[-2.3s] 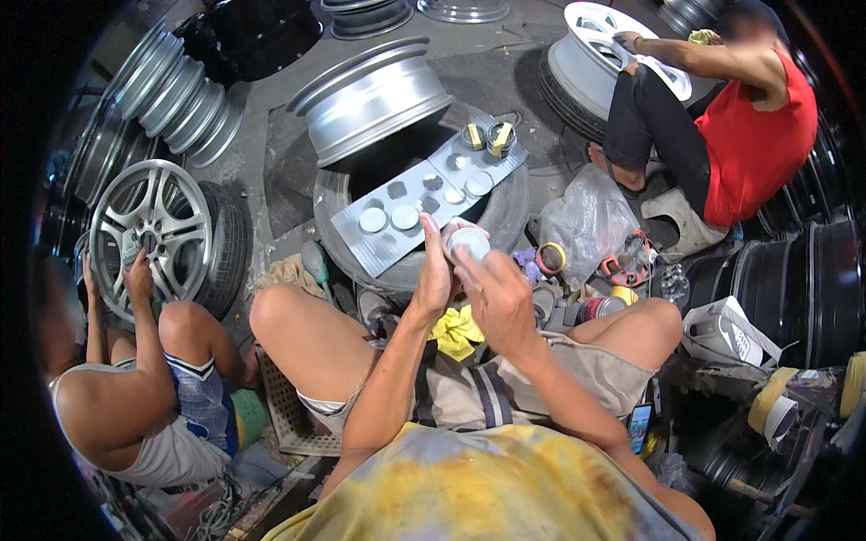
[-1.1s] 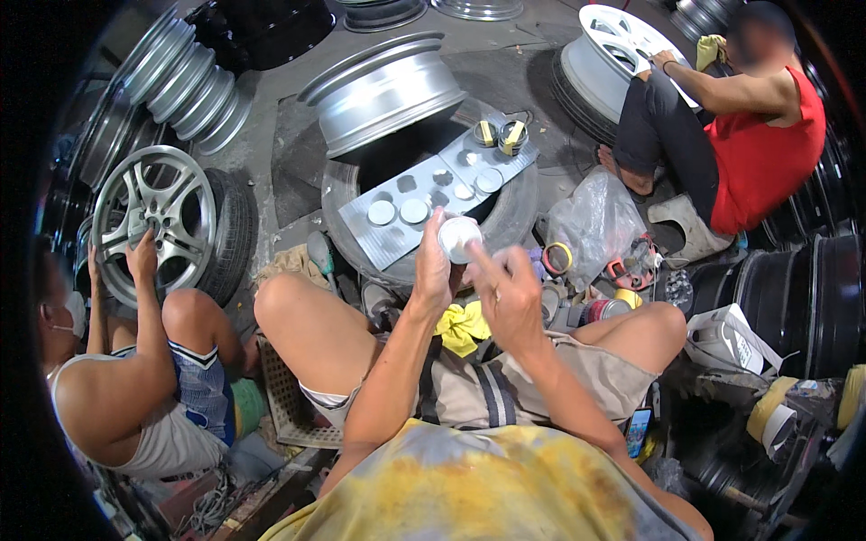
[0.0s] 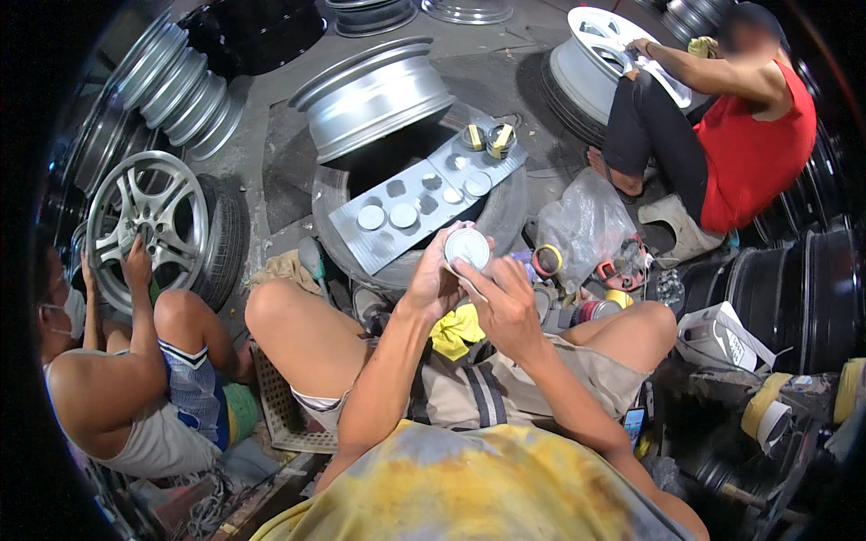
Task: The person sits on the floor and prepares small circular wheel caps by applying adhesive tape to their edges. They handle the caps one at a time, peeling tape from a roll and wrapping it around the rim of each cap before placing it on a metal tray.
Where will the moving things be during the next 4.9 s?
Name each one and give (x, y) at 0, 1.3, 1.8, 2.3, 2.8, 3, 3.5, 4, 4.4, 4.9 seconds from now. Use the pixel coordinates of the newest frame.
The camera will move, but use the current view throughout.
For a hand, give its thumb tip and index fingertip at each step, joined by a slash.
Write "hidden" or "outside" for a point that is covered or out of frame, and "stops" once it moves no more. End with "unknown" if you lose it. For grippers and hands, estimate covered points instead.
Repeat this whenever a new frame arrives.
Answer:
round silver wheel cap: (467, 250) (437, 210) (431, 187) (445, 187) stops
round silver wheel cap: (478, 184) (478, 184) (478, 184) (507, 222) (491, 250) (482, 251) (461, 153) (449, 111) (436, 105) (453, 105)
small piece of tan sandpaper: (468, 285) (565, 223) (589, 228) (567, 224) (515, 258) (492, 273) (486, 218) (478, 156) (470, 105) (496, 95)
left hand: (445, 225)/(471, 227) (420, 183)/(436, 195) (437, 187)/(430, 168) (499, 201)/(508, 215) (473, 237)/(505, 243) (467, 239)/(494, 249) (454, 130)/(491, 137) (430, 94)/(467, 98) (416, 90)/(449, 92) (464, 122)/(459, 106)
right hand: (468, 290)/(458, 263) (564, 231)/(568, 227) (589, 238)/(595, 238) (575, 237)/(571, 223) (501, 266)/(502, 249) (487, 274)/(485, 258) (479, 171)/(476, 155) (454, 132)/(450, 116) (469, 117)/(465, 101) (496, 101)/(489, 91)

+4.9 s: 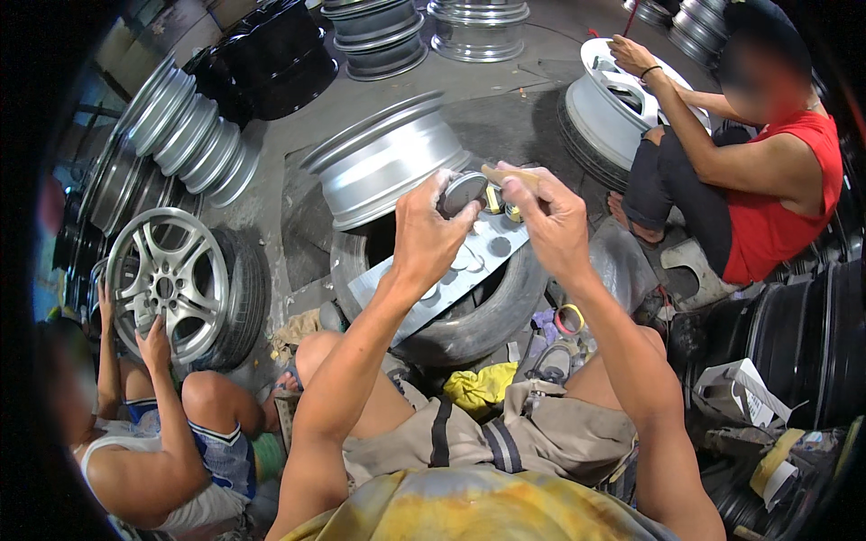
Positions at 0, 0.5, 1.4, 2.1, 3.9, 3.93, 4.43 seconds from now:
round silver wheel cap: (463, 193) (476, 196) (498, 192) (492, 210) (481, 203) (483, 204) (473, 192)
small piece of tan sandpaper: (509, 176) (493, 176) (530, 168) (507, 199) (494, 198) (500, 192) (542, 212)
left hand: (476, 207)/(470, 188) (485, 209)/(475, 199) (503, 207)/(494, 198) (501, 219)/(492, 206) (498, 209)/(491, 198) (499, 209)/(492, 198) (482, 169)/(486, 182)
right hand: (509, 185)/(501, 170) (500, 204)/(496, 188) (522, 194)/(514, 172) (517, 215)/(510, 190) (514, 206)/(509, 188) (519, 201)/(515, 183) (540, 196)/(541, 198)

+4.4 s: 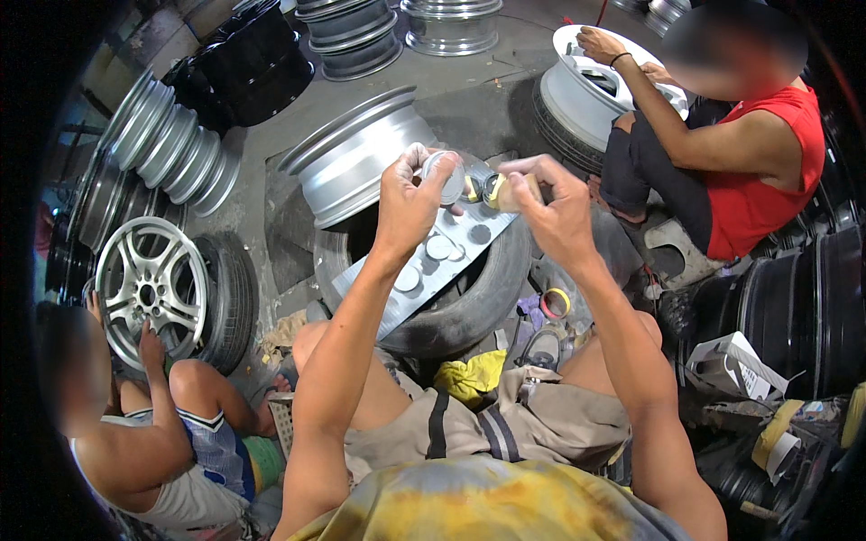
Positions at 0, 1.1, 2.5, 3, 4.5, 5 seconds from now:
round silver wheel cap: (444, 177) (440, 191) (448, 205) (456, 201) (437, 191) (448, 193)
small piece of tan sandpaper: (514, 193) hidden (483, 202) hidden hidden hidden
left hand: (452, 154)/(457, 167) (423, 161)/(451, 176) (446, 166)/(465, 187) (446, 170)/(466, 182) (416, 164)/(446, 165) (430, 170)/(451, 173)
right hand: (511, 177)/(513, 180) (462, 221)/(450, 192) (485, 220)/(467, 192) (467, 234)/(445, 207) (469, 221)/(461, 193) (468, 232)/(456, 207)

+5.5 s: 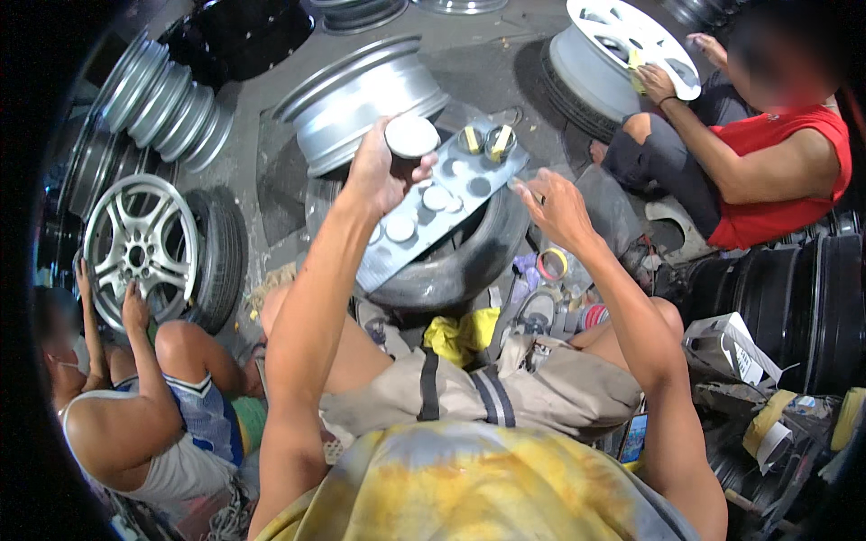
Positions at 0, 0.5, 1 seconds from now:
round silver wheel cap: (411, 137) (398, 155) (372, 132)
small piece of tan sandpaper: (522, 187) (551, 258) hidden
yellow cloth: (460, 333) (460, 333) (440, 338)
left hand: (394, 111)/(428, 126) (424, 141)/(421, 151) (352, 101)/(392, 117)
right hand: (521, 192)/(530, 195) (546, 269)/(557, 257) (456, 348)/(446, 328)

